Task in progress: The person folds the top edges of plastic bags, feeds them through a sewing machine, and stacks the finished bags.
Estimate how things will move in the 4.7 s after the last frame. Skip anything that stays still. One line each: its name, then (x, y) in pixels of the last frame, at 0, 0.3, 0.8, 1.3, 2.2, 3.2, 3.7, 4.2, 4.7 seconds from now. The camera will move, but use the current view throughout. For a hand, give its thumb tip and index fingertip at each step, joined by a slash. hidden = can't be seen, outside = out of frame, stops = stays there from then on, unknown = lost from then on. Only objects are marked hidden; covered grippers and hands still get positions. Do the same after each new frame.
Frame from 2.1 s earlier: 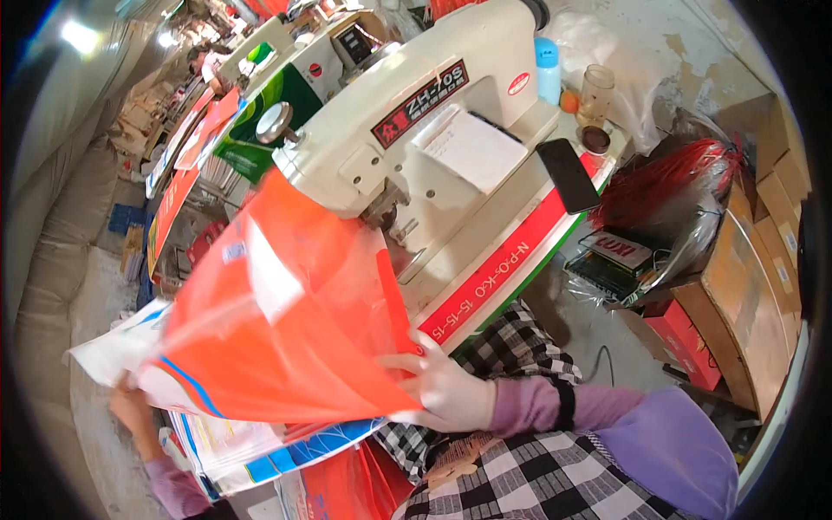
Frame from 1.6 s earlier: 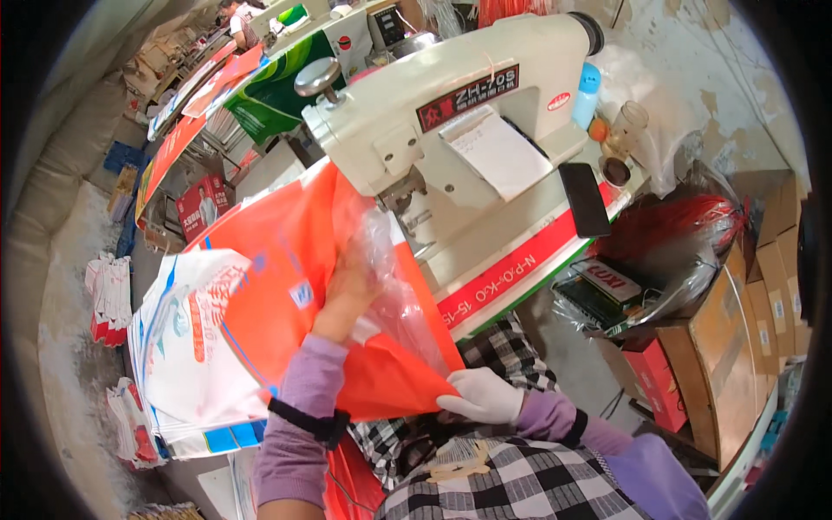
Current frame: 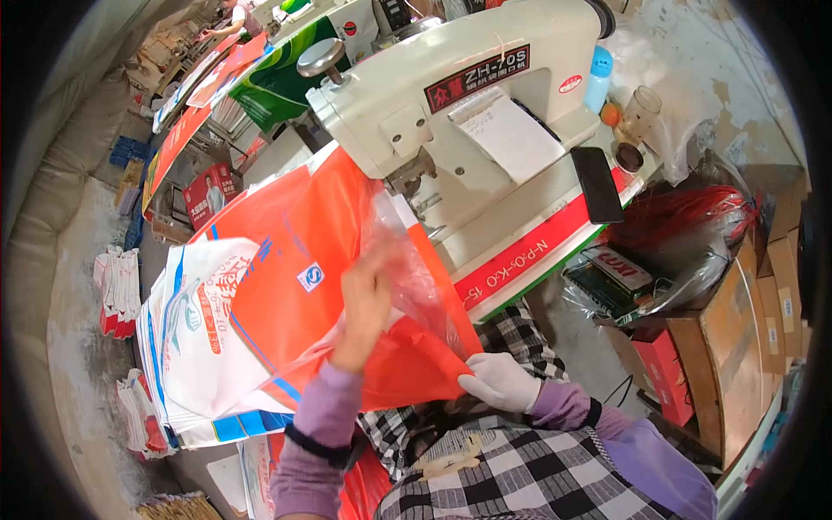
orange and white plastic bag: (293, 305) (288, 303) (282, 311) (310, 269) (219, 386) (182, 458) outside (222, 488) (222, 488)
orange and white plastic bag: hidden hidden hidden hidden (237, 258) (237, 258) (237, 258) (237, 258) (233, 314)
left hand: (396, 287)/(409, 258) (393, 234)/(388, 210) (397, 231)/(383, 208) (303, 391)/(261, 340) (211, 372)/(200, 347) (334, 516)/outside outside outside (352, 282)/(352, 286)
right hand: (459, 382)/(469, 389) (450, 399)/(468, 401) (447, 403)/(465, 401) (457, 331)/(469, 335) (312, 305)/(299, 276) (354, 338)/(338, 312) (329, 433)/(313, 433) (389, 445)/(390, 440) (400, 273)/(405, 270)

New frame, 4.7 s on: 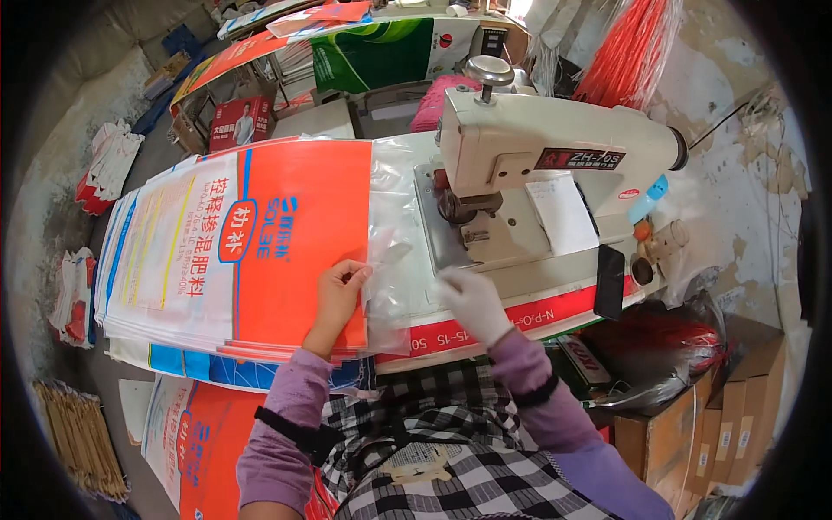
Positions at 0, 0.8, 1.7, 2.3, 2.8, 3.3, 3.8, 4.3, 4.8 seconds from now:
orange and white plastic bag: (241, 247) (235, 242) (241, 238) (234, 278) (230, 309) (224, 318) (192, 341) (353, 290) (373, 275)
left hand: (372, 273)/(369, 275) (314, 282)/(313, 280) (320, 296)/(318, 310) (263, 422)/(265, 420) (221, 449)/(218, 446) (224, 457)/(212, 456) (84, 312)/(87, 302) (395, 206)/(410, 206) (428, 221)/(437, 207)
right hand: (434, 285)/(434, 284) (407, 283)/(413, 280) (351, 345)/(337, 329) (302, 357)/(304, 347) (373, 294)/(362, 268) (367, 278)/(369, 272) (251, 399)/(249, 383) (481, 382)/(483, 358) (469, 365)/(471, 351)

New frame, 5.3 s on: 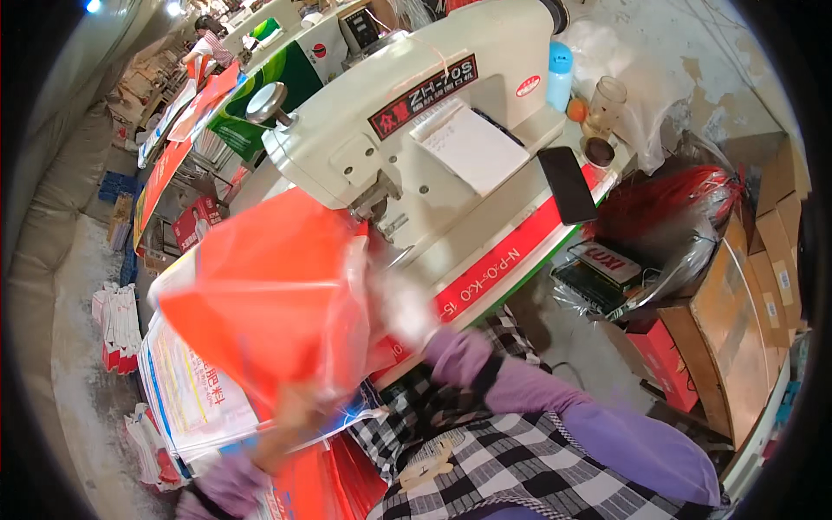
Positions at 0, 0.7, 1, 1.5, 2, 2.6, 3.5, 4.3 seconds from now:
orange and white plastic bag: (273, 292) (308, 329) (307, 320) (298, 322) (293, 310) (299, 316) (247, 282) (264, 371)
left hand: (314, 377)/(322, 366) (390, 418)/(384, 411) (419, 441)/(416, 422) (360, 425)/(354, 425) (345, 381)/(368, 373) (440, 435)/(437, 427) (95, 318)/(94, 307) (330, 265)/(324, 244)
right hand: (370, 302)/(355, 292) (428, 390)/(410, 346) (413, 367)/(411, 320) (384, 283)/(376, 244) (422, 348)/(407, 316) (406, 332)/(416, 293) (368, 324)/(362, 315) (432, 400)/(446, 406)

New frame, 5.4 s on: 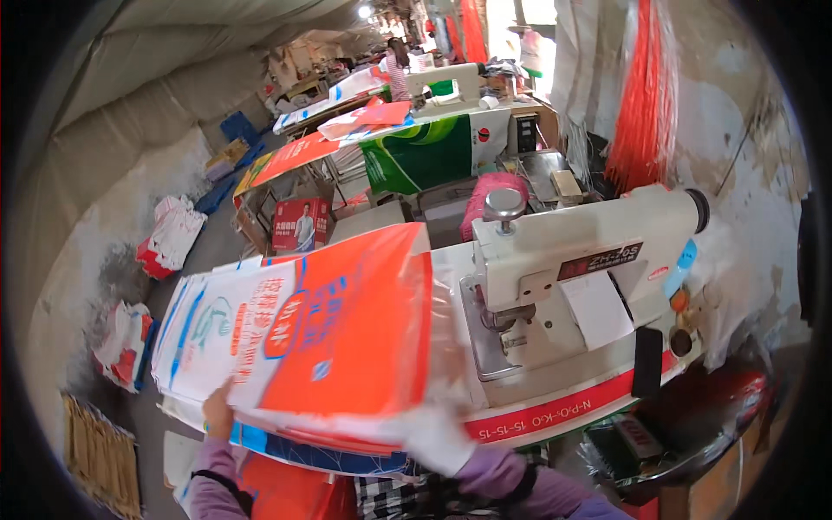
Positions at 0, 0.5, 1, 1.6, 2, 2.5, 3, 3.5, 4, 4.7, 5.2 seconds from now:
orange and white plastic bag: (299, 331) (268, 401) outside (260, 509) (260, 508) (263, 513) (267, 512) (270, 513) (257, 511) (251, 505) (261, 514)
left hand: (225, 400)/(229, 378) (307, 514)/(317, 518) unknown
right hand: (378, 435)/(372, 435) (359, 360)/(358, 334) (292, 469)/(279, 466) (359, 481)/(340, 473) outside outside outside (393, 509)/(386, 511) (400, 516)/(403, 512) (377, 513)/(372, 511) outside

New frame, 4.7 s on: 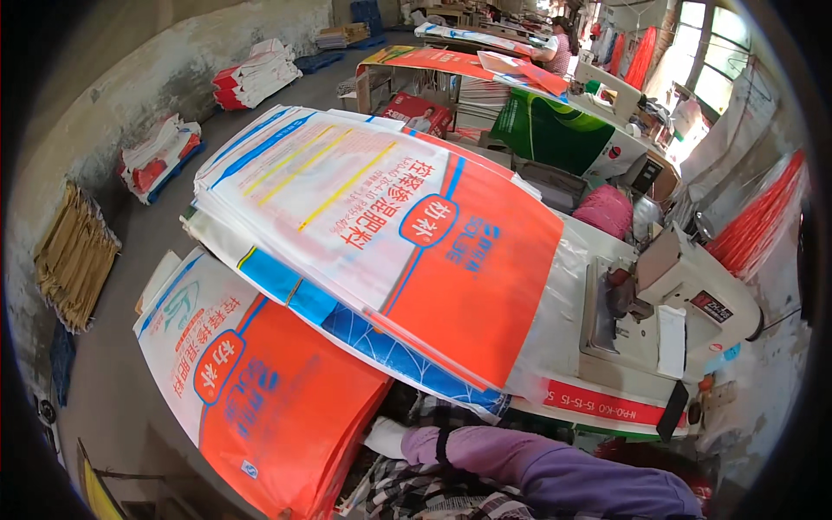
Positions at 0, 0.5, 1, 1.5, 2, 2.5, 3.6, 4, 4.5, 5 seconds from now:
orange and white plastic bag: (247, 383) (251, 402) (183, 347) (246, 364) stops
orange and white plastic bag: (410, 227) (410, 227) (410, 227) (410, 227) (410, 227) (410, 227) (410, 227) (431, 230) (427, 225) (421, 228)
dark plywood board: hidden outside (252, 419) (313, 422) stops
left hand: (284, 509)/(282, 493) (289, 501)/(290, 488) (304, 493)/(295, 482) (279, 510)/(255, 499) (378, 464)/(381, 455) (358, 511)/(341, 491) (547, 390)/(548, 376) (530, 320)/(524, 328) (492, 288)/(500, 293) (482, 330)/(473, 338)
right hand: (375, 443)/(369, 438) (403, 513)/(404, 510) (308, 428)/(279, 432) (390, 472)/(395, 465) (437, 439)/(422, 426) (394, 436)/(375, 421) (446, 462)/(443, 459) (580, 372)/(577, 365) (582, 335)/(584, 335) (498, 364)/(493, 348)

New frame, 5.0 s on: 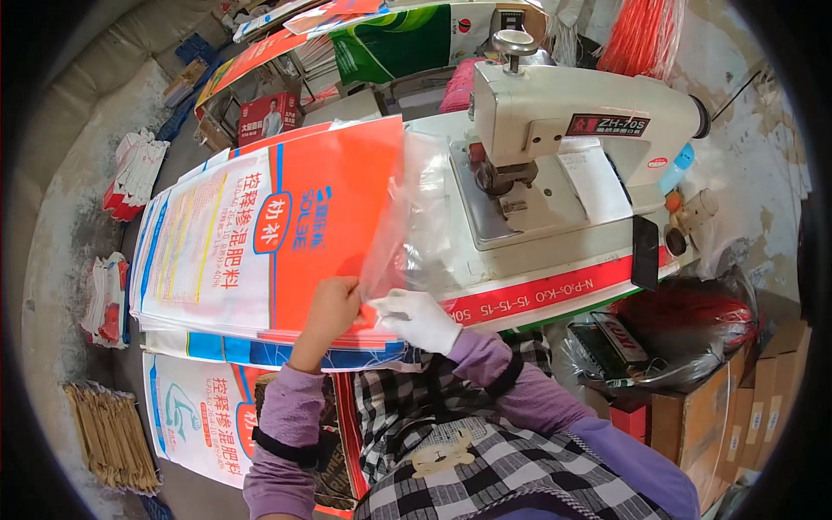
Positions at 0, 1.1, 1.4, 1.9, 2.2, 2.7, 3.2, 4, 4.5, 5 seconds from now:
orange and white plastic bag: (273, 234) (270, 281) (265, 301) (266, 280) (395, 270) (402, 281) (373, 182) (389, 227) (390, 264) (403, 201)
left hand: (363, 289)/(361, 300) (277, 411)/(274, 415) (285, 433)/(283, 433) (215, 164)/(225, 153) (440, 167)/(453, 168) (439, 183)/(456, 185) (366, 236)/(383, 218) (504, 362)/(504, 357) (451, 233)/(456, 220) (539, 290)/(541, 278)
right hand: (387, 314)/(374, 303) (410, 234)/(408, 215) (418, 228)/(410, 215) (395, 316)/(382, 293) (524, 342)/(533, 316) (519, 353)/(520, 342) (491, 249)/(483, 231) (480, 365)/(492, 320) (489, 351)/(501, 298) (473, 274)/(483, 241)

